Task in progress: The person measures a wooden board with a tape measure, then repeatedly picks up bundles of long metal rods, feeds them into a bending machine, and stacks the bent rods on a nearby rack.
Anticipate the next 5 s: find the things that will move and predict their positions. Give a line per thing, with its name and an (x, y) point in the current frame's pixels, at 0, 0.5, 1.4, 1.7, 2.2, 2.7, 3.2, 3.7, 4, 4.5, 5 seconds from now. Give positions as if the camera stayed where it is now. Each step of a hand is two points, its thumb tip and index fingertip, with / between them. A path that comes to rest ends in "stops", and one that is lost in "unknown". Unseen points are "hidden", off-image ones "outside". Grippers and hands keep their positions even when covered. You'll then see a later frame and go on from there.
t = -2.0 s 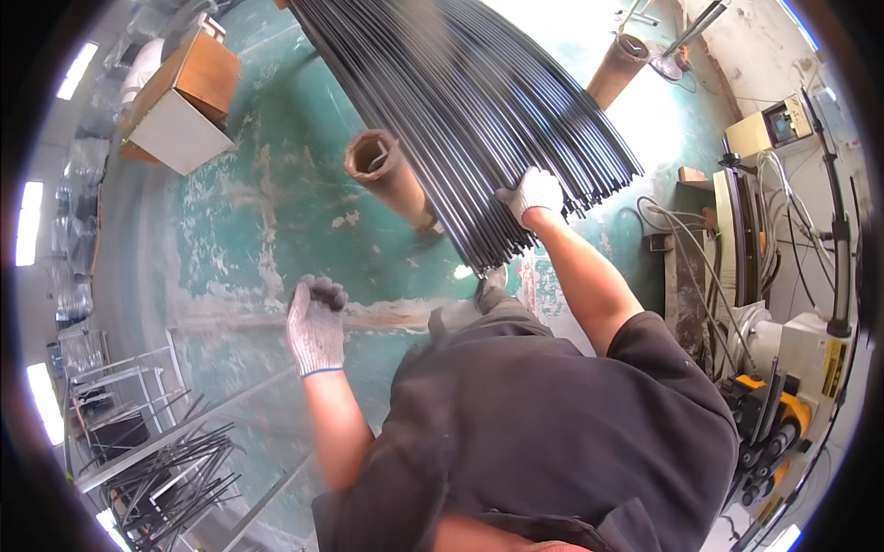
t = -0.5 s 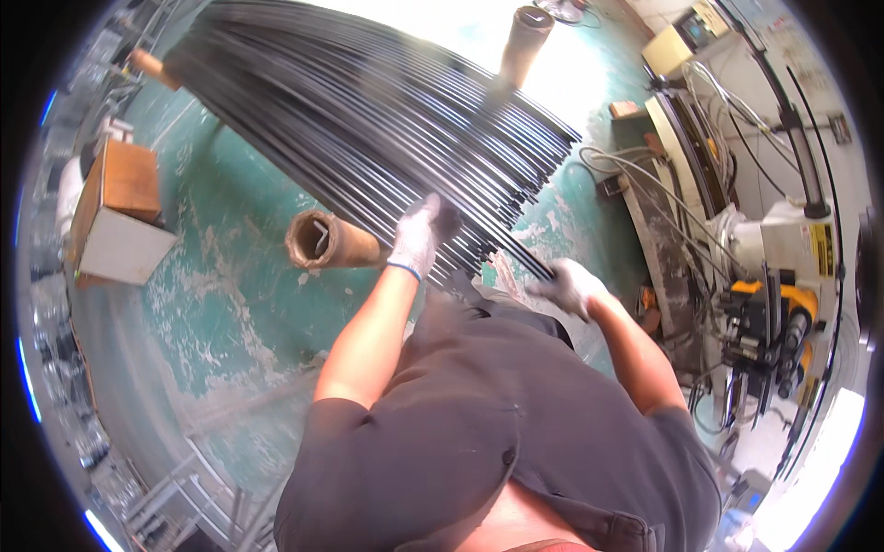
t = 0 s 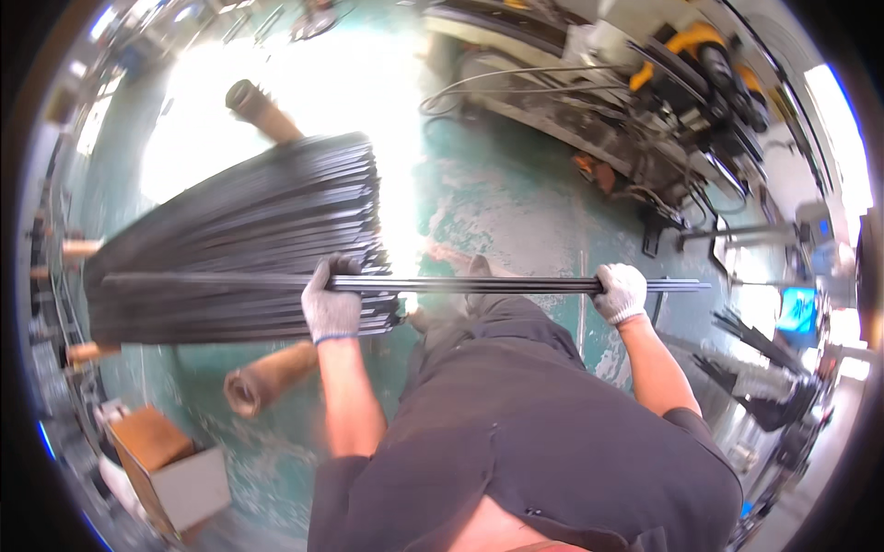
bundle of long black metal rods: (407, 284) (576, 221) (665, 102) (687, 87) (693, 87) (699, 102) (698, 99) (685, 104) (673, 75) (630, 64) (652, 65)
left hand: (326, 260)/(333, 256) (368, 147)/(375, 124) outside outside (585, 5)/(596, 12) outside outside (565, 2)/(574, 7) outside outside outside
right hand: (597, 286)/(604, 284) (669, 247)/(670, 241) (733, 157)/(731, 153) (736, 131)/(731, 125) (733, 118)/(724, 114) (729, 116)/(723, 113) (726, 148)/(718, 142) (697, 160)/(687, 163) (676, 172)/(668, 175) (630, 204)/(624, 212) (629, 196)/(625, 203)

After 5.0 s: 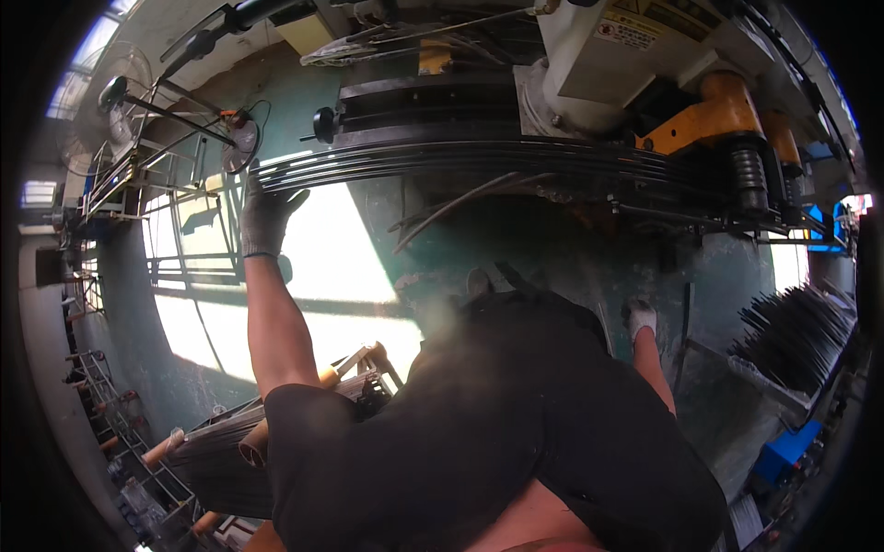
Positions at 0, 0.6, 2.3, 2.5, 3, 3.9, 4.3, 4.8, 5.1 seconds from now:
bundle of long black metal rods: (642, 166) (662, 171) (662, 171) (662, 171) (679, 169) (667, 160) stops
left hand: (275, 185)/(278, 164) (307, 233)/(330, 224) (513, 216)/(502, 206) (511, 185)/(503, 167) (601, 14)/outside unknown
right hand: (629, 297)/(626, 301) (615, 293)/(615, 298) (670, 276)/(668, 277) (699, 239)/(700, 231) (753, 196)/(743, 183) (746, 172)/(745, 166) stops

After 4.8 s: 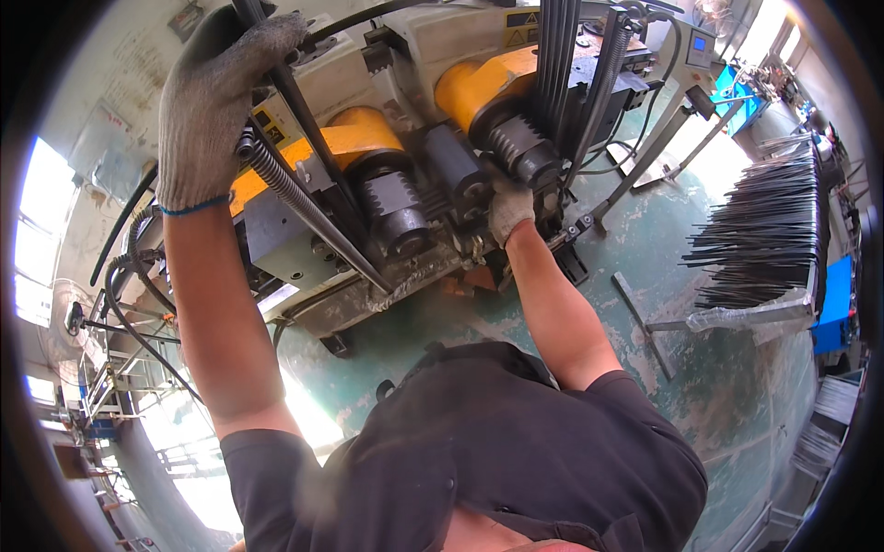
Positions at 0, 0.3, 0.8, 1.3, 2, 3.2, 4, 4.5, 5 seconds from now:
bundle of long black metal rods: (460, 206) (459, 206) (461, 207) (455, 211) (446, 214) (453, 429) outside hidden hidden
left hand: (279, 28)/(277, 20) (266, 39)/(274, 27) outside (279, 24)/(263, 6) (290, 20)/(273, 19) outside outside unknown
right hand: (487, 163)/(488, 158) (486, 163)/(485, 157) (484, 171)/(483, 161) (481, 185)/(477, 175) (479, 192)/(479, 173) (417, 388)/(415, 378) outside unknown

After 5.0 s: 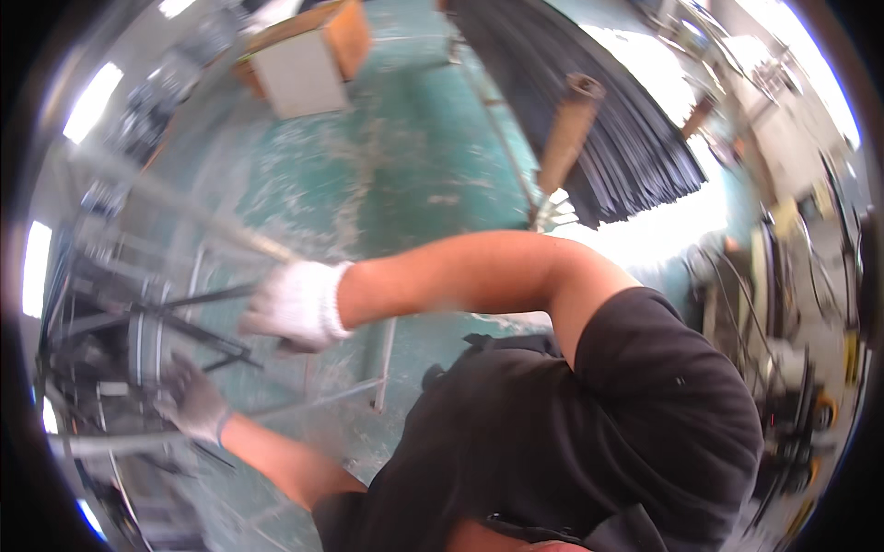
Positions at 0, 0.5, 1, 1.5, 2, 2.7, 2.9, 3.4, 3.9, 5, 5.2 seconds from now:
bundle of long black metal rods: hidden hidden hidden (617, 101) (616, 127) (653, 191) (697, 223) (761, 330) (790, 375) (782, 439) (786, 435)
left hand: (165, 381)/(162, 363) (482, 206)/(489, 208) (585, 188)/(584, 190) (599, 159)/(599, 161) (618, 163)/(617, 170) (664, 166)/(666, 170) (708, 148)/(707, 151) (782, 261)/(785, 263) (806, 255)/(808, 260) (812, 314)/(809, 328) (809, 290)/(809, 302)
right hand: (294, 343)/(268, 319) (638, 181)/(659, 170) (635, 177)/(647, 179) (647, 170)/(646, 173) (663, 211)/(668, 227) (688, 380)/(695, 382) (702, 433)/(708, 433) (736, 428)/(737, 425) (751, 491)/(750, 486) (762, 482)/(760, 480) (772, 480)/(772, 473)

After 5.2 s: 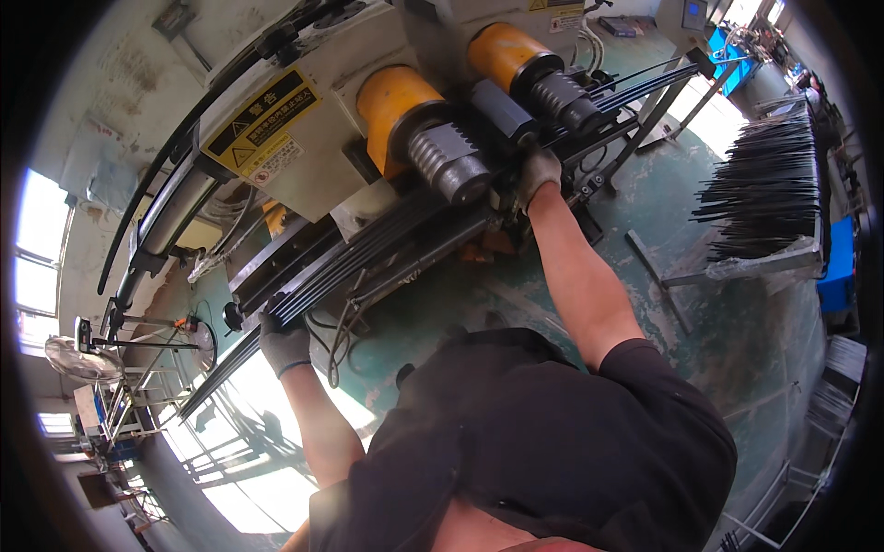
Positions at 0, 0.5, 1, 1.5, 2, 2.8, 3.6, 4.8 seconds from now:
bundle of long black metal rods: (463, 182) (475, 174) (460, 181) (438, 183) (331, 261) (218, 347) (258, 309) (502, 160)
left hand: (259, 312)/(269, 294) (267, 298)/(279, 280) (289, 283)/(302, 265) (274, 301)/(282, 287) (237, 336)/(247, 318) (194, 401)/(199, 388) (189, 391)/(196, 379) (383, 312)/(377, 305)
right hand: (527, 134)/(515, 139) (528, 148)/(521, 149) (555, 198)/(545, 199) (550, 227)/(544, 229) (519, 252)/(518, 251) (518, 302)/(531, 300) (509, 317)/(515, 319) (543, 228)/(547, 228)

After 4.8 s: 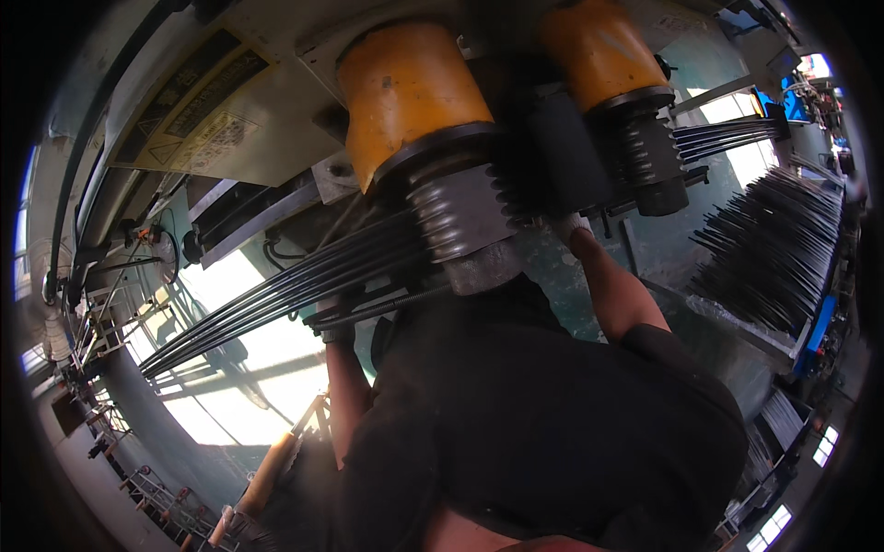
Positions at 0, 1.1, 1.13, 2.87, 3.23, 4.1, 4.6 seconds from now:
bundle of long black metal rods: (525, 200) (525, 200) (525, 200) (589, 156) (588, 156) (585, 159) (580, 157)
left hand: (350, 286)/(344, 274) (308, 288)/(298, 271) (295, 291)/(285, 273) outside outside outside outside
right hand: (545, 214)/(548, 211) (554, 233)/(554, 224) (555, 229)/(555, 219) (562, 136)/(565, 126) (573, 132)/(570, 127) (579, 126)/(570, 126) (559, 130)/(555, 119)

